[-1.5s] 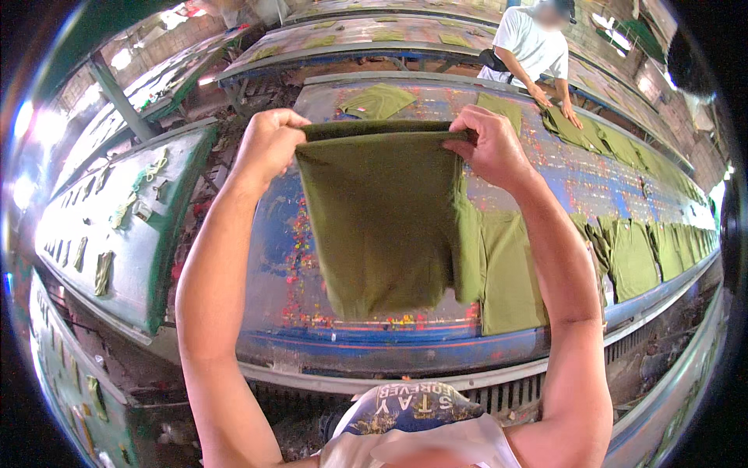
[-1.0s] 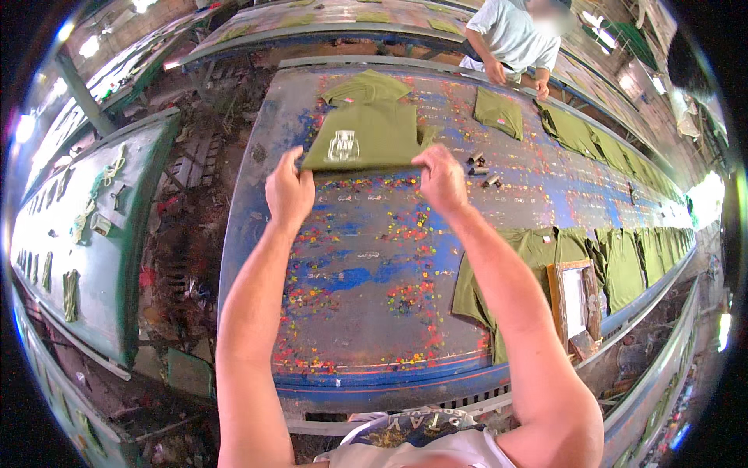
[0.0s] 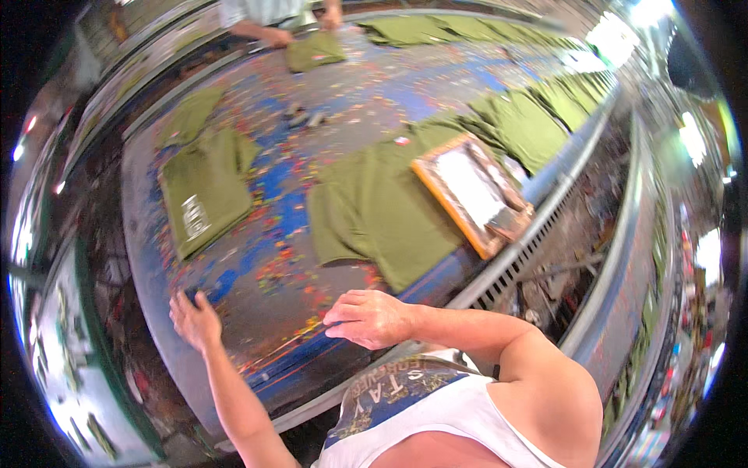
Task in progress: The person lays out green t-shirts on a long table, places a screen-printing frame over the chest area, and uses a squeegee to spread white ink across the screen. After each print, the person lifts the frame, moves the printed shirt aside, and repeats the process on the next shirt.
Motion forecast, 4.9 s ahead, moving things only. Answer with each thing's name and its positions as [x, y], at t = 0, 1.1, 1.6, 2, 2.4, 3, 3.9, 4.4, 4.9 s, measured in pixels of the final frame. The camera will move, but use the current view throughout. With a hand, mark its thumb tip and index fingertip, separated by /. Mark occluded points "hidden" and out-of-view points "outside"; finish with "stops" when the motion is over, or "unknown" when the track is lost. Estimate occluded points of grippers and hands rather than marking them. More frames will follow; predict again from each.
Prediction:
wooden screen-printing frame: [470, 193] [482, 192] stops
small wooden squeegee: [507, 222] [492, 221] [447, 165] [433, 171] [480, 226] [435, 166] [428, 164] [473, 246] [418, 171]
left hand: [199, 295]/[178, 292] [447, 221]/[443, 203] [448, 224]/[443, 210] stops
right hand: [350, 334]/[335, 329] [509, 215]/[498, 209] [468, 164]/[458, 157] [455, 163]/[444, 162] [509, 213]/[497, 212] [467, 160]/[455, 157] [466, 157]/[455, 154] [515, 224]/[503, 221] [464, 158]/[453, 155]

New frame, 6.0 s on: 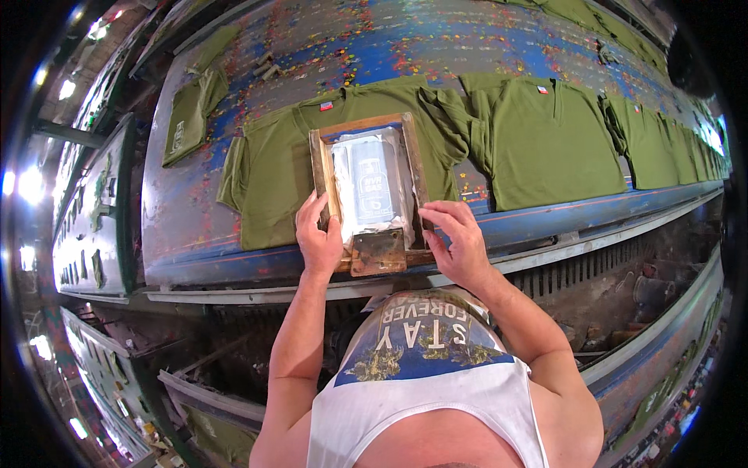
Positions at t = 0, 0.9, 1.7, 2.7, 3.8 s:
green t-shirt: [547, 140] [547, 140] [547, 140] [547, 140] [532, 151]
wooden screen-printing frame: [370, 193] [429, 157] [622, 180] [644, 205] [657, 195]
left hand: [331, 219]/[324, 195] [370, 212]/[364, 196] [605, 194]/[611, 182] [637, 207]/[638, 188] [474, 102]/[470, 94]
right hand: [429, 233]/[424, 211] [488, 208]/[487, 177] [647, 215]/[641, 203] [656, 241]/[654, 234] [577, 104]/[575, 97]

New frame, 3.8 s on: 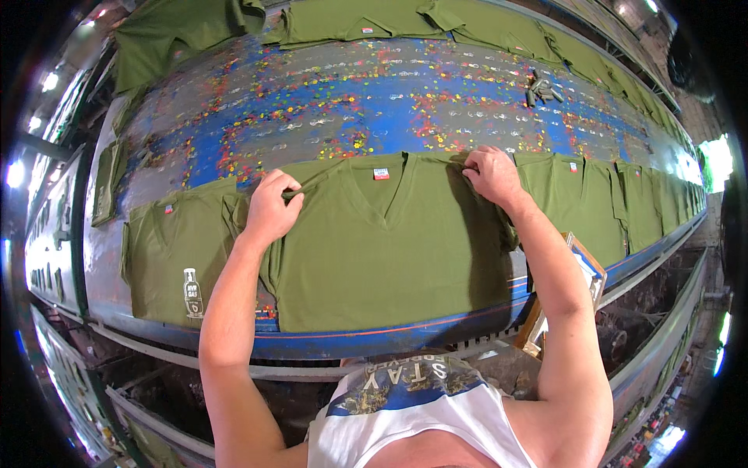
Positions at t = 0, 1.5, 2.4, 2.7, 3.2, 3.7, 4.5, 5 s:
green t-shirt: [386, 240] [391, 236] [341, 233] stops
wooden screen-printing frame: [573, 292] [573, 292] [549, 287] [552, 292] [515, 275] [429, 252] [432, 257] [419, 253]
left hand: [298, 195]/[295, 185] [387, 250]/[373, 202] [483, 311]/[498, 275] [486, 310]/[501, 274] [468, 321]/[466, 288] [397, 302]/[390, 279] [396, 303]/[395, 287] [385, 295]/[388, 286]
right hand: [468, 172]/[468, 161] [432, 219]/[440, 195] [568, 341]/[563, 330] [567, 350]/[565, 334] [549, 344]/[551, 321] [491, 303]/[491, 278] [495, 303]/[495, 280] [481, 297]/[483, 274]

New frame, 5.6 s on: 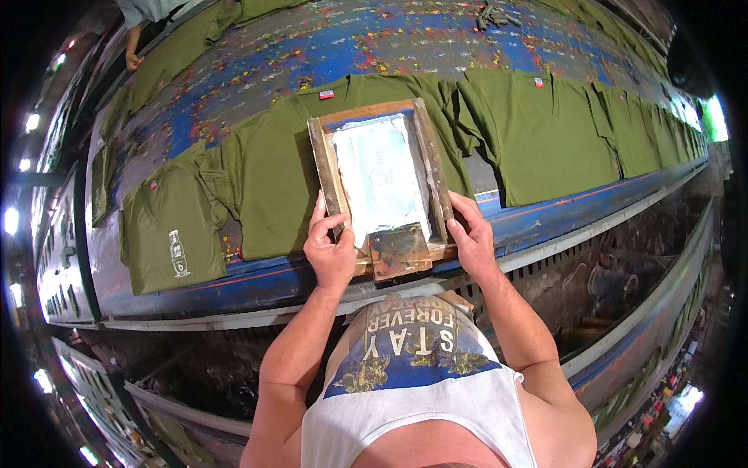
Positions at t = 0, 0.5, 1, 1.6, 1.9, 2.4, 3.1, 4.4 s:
wooden screen-printing frame: [381, 185] [381, 186] [381, 185] [381, 185] [377, 185] [380, 186] [382, 188] [362, 194]
small wooden squeegee: [399, 250] [399, 250] [392, 241] [397, 244] [379, 183] [371, 140] [391, 249] [381, 256]
left hand: [347, 226]/[347, 218] [348, 225]/[347, 219] [339, 215]/[326, 195] [340, 215]/[325, 187] [342, 216]/[325, 187] [345, 215]/[321, 186] [347, 205]/[328, 179] [179, 289]/[171, 282]
right hand: [451, 221]/[447, 193] [449, 220]/[448, 195] [415, 257]/[395, 239] [418, 264]/[400, 244] [401, 203]/[382, 183] [403, 146]/[377, 137] [409, 271]/[391, 251] [249, 301]/[239, 296]

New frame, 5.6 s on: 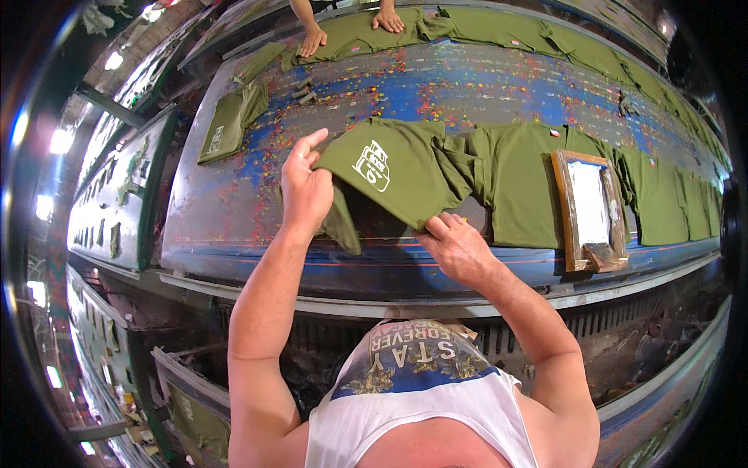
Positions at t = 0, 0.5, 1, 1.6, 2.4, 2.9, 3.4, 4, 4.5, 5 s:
green t-shirt: [392, 175] [371, 162] [253, 171] [254, 84] [289, 118] stops
left hand: [323, 166]/[324, 132] [307, 124]/[307, 97] [184, 113]/[191, 100] [214, 108]/[213, 95] [267, 172]/[259, 155] [258, 170]/[250, 156] [259, 202]/[252, 187] [316, 205]/[315, 192] [323, 221]/[326, 207] [346, 216]/[340, 191]
right hand: [430, 252]/[422, 239] [360, 223]/[371, 217] [273, 127]/[276, 113] [296, 74]/[286, 71] [324, 185]/[318, 175] [330, 262]/[322, 251] [455, 329]/[463, 336] [491, 366]/[506, 356] [415, 351]/[407, 333] [386, 280]/[368, 278]

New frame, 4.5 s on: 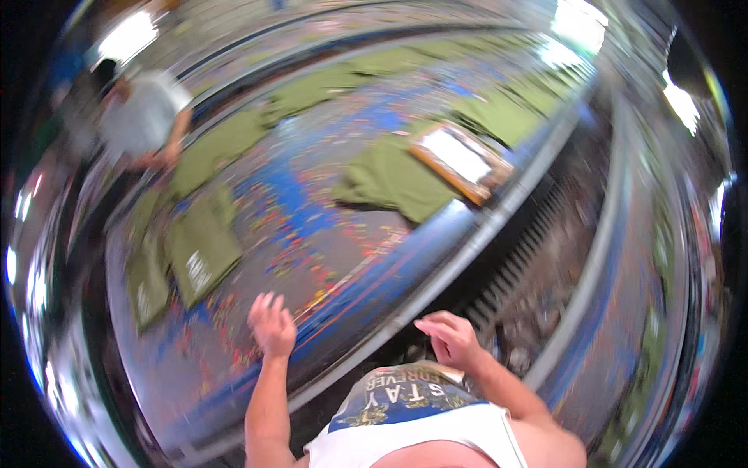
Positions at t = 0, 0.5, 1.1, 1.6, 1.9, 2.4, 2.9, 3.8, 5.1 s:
green t-shirt: hidden outside outside outside outside outside outside outside [185, 415]
left hand: [284, 313]/[280, 298] [299, 295]/[282, 277] [293, 338]/[288, 334] outside outside outside outside outside [86, 386]/[79, 366]
right hand: [435, 333]/[419, 322] [371, 307]/[357, 315] [344, 306]/[338, 317] [289, 421]/[270, 390] unknown

